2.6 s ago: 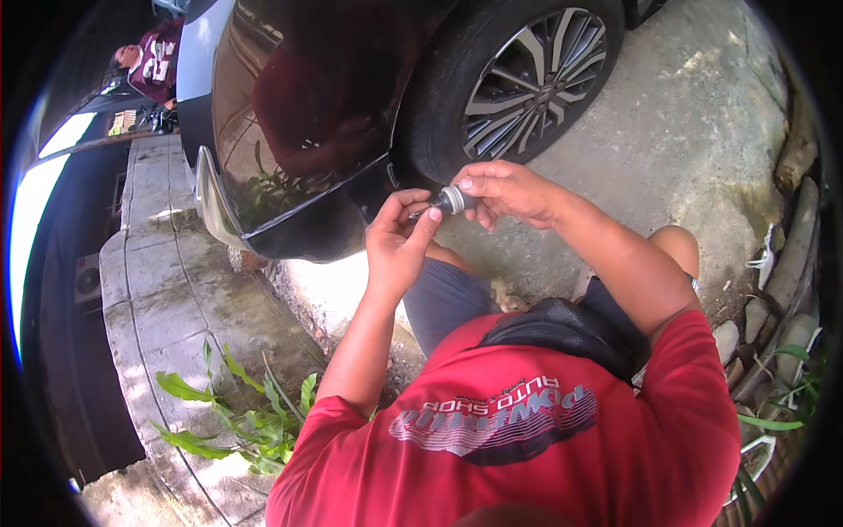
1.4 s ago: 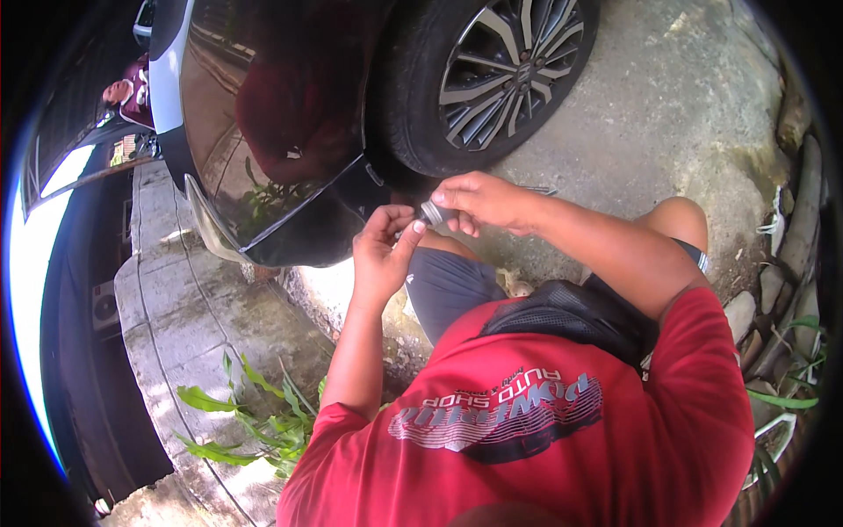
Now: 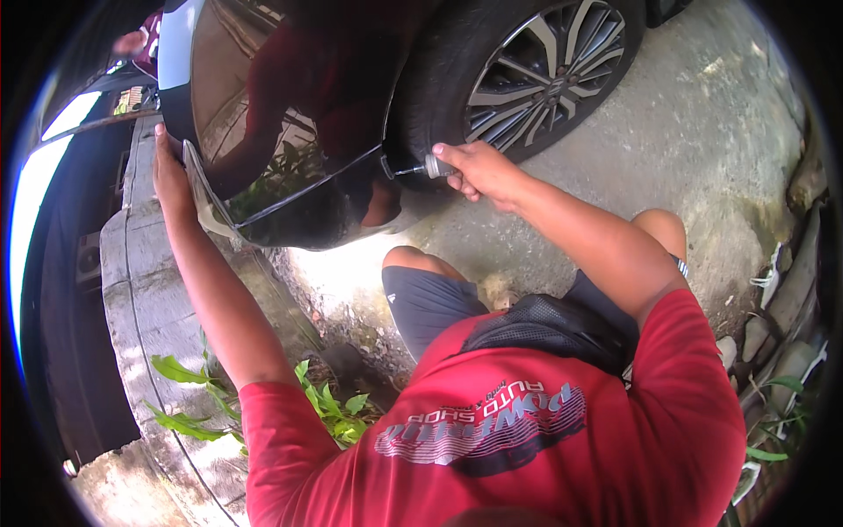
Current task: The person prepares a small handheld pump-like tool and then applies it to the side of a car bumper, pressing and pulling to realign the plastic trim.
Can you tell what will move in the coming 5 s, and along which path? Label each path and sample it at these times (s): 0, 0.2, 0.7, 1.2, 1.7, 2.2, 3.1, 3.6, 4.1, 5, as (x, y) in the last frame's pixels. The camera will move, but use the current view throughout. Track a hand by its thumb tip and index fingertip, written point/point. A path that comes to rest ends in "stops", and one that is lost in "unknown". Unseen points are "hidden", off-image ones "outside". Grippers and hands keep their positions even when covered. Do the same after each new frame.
stubby black and silver screwdriver: (436, 166) (437, 165) (436, 164) (437, 163) (437, 166) (445, 153) (443, 154) (444, 152) (446, 154) (438, 145)
left hand: (158, 129)/(179, 126) (160, 130)/(180, 129) (160, 131)/(185, 143) (163, 129)/(185, 131) (167, 124)/(181, 117) (174, 106)/(185, 95) (173, 112)/(185, 103) stops
right hand: (437, 149)/(439, 173) (437, 148)/(445, 179) (436, 167)/(437, 157) (437, 161)/(440, 163) (437, 145)/(444, 167) (446, 132)/(458, 153) (444, 149)/(446, 143) (442, 145)/(442, 143) (441, 153)/(440, 146) (446, 133)/(453, 134)

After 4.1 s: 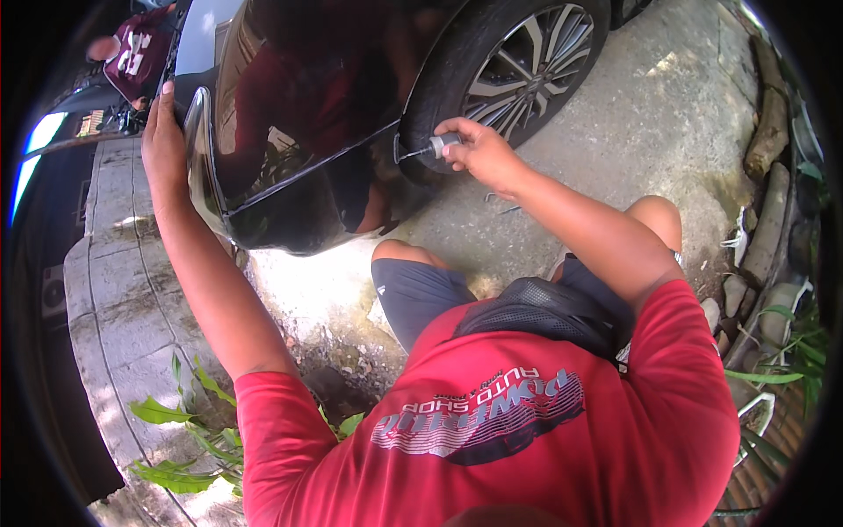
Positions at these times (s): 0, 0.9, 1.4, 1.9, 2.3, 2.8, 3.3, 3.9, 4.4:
right hand: (436, 143)/(433, 138) (443, 123)/(447, 125) (448, 122)/(447, 126) (445, 135)/(448, 137) (445, 137)/(448, 140) (442, 138)/(445, 138) (445, 129)/(450, 136) (444, 135)/(454, 145) (448, 123)/(448, 137)

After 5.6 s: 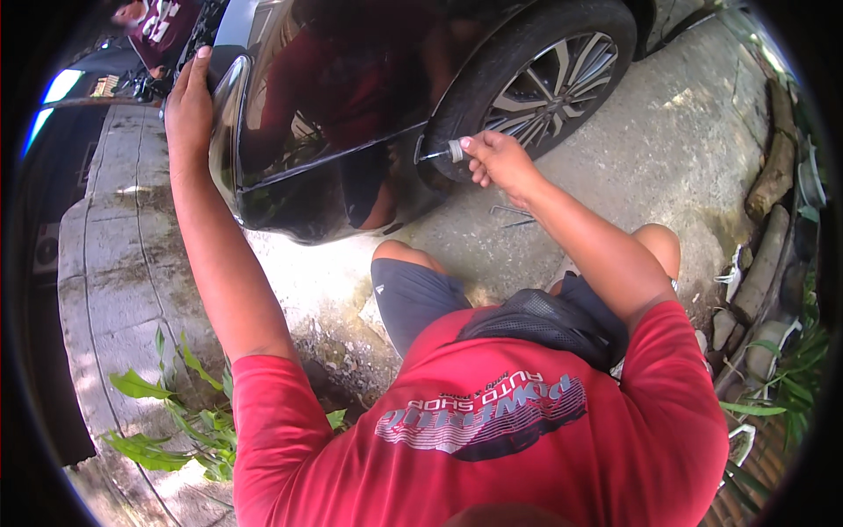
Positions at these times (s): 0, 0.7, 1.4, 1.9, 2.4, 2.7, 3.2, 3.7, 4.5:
stubby black and silver screwdriver: (456, 150) (460, 148) (455, 151) (444, 156) (446, 153) (445, 150) (443, 152) (453, 153) (481, 189)
left hand: (200, 52)/(203, 54) (205, 46)/(208, 49) (211, 46)/(208, 49) (212, 62)/(213, 60) (218, 58)/(215, 58) (218, 58)/(215, 58) (203, 65)/(200, 65) (444, 175)/(442, 163) (470, 191)/(470, 191)
right hand: (465, 150)/(466, 148) (464, 157)/(468, 139) (473, 162)/(462, 141) (469, 166)/(459, 148) (466, 163)/(460, 145) (463, 161)/(454, 134) (460, 156)/(458, 143) (457, 166)/(461, 141) (480, 199)/(479, 195)

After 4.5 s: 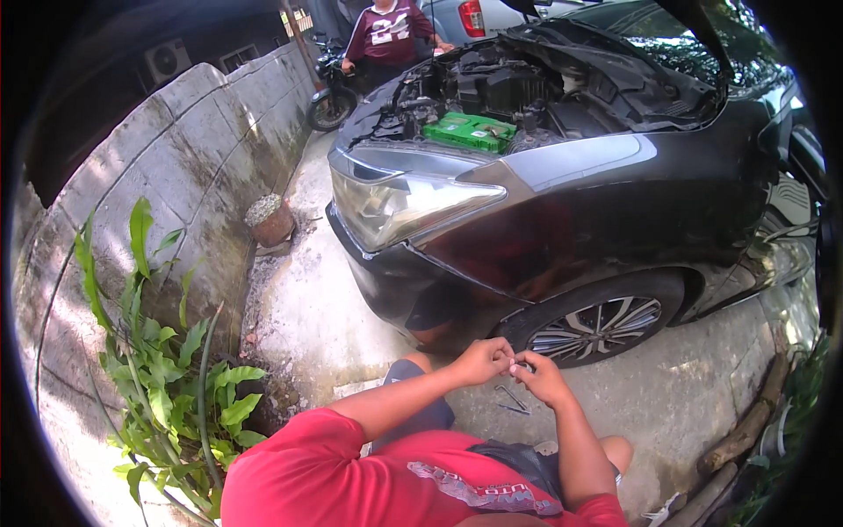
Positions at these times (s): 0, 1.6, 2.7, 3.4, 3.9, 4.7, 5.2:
stubby black and silver screwdriver: (519, 364) (533, 335) stops
left hand: (512, 360)/(510, 361) (514, 330)/(518, 327) stops
right hand: (514, 370)/(515, 367) (548, 331)/(540, 336) (546, 325)/(538, 334) (542, 329)/(536, 331) (540, 332)/(535, 343) (546, 321)/(533, 336) (542, 325)/(531, 339)

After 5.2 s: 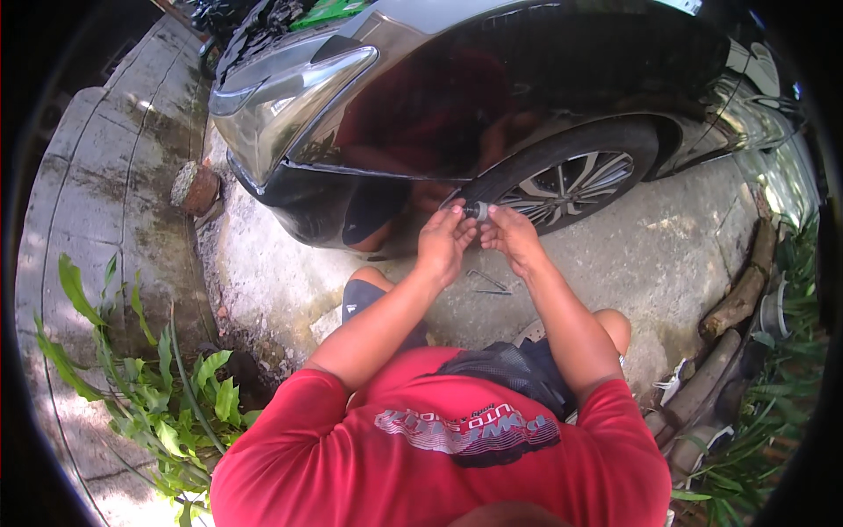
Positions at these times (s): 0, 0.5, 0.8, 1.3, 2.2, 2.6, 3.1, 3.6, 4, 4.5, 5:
right hand: (492, 200)/(484, 217) (503, 213)/(501, 220) (498, 204)/(493, 213) (503, 213)/(501, 220) (503, 198)/(497, 226) (503, 205)/(499, 216) (502, 192)/(492, 216) (500, 206)/(496, 217) (498, 206)/(494, 218) (499, 193)/(488, 216) (499, 201)/(491, 220)

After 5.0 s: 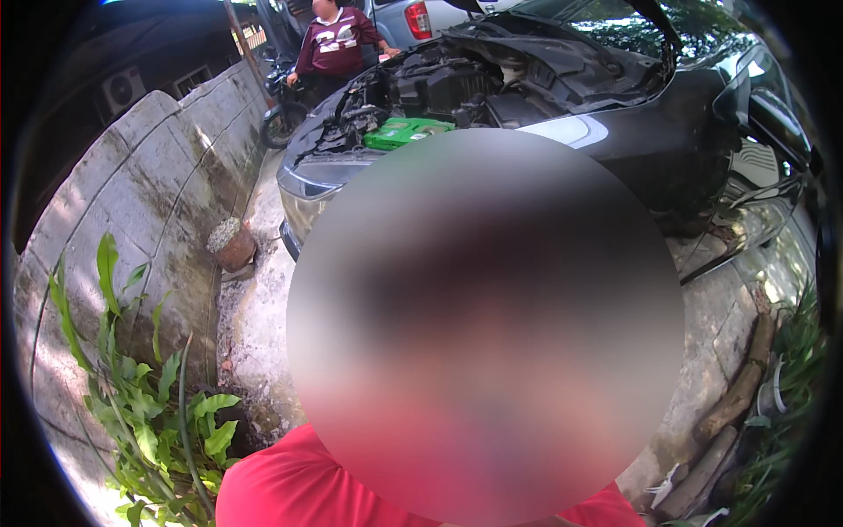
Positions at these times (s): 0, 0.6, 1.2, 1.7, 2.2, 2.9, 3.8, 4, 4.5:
stubby black and silver screwdriver: hidden hidden (502, 333) (511, 339) (507, 336) (501, 334) (393, 344) (319, 206) (347, 141)
left hand: (476, 319)/(483, 323) (476, 320)/(483, 324) (473, 317)/(473, 321) (469, 322)/(472, 322) (469, 322)/(472, 322) (469, 322)/(475, 320) (386, 335)/(394, 338) (303, 183)/(320, 186) (343, 110)/(350, 112)
right hand: (509, 321)/(500, 338) (508, 322)/(499, 339) (512, 328)/(506, 335) (522, 336)/(515, 342) (519, 332)/(512, 337) (513, 332)/(506, 337) (479, 316)/(469, 338) (469, 316)/(466, 329) (466, 322)/(464, 329)

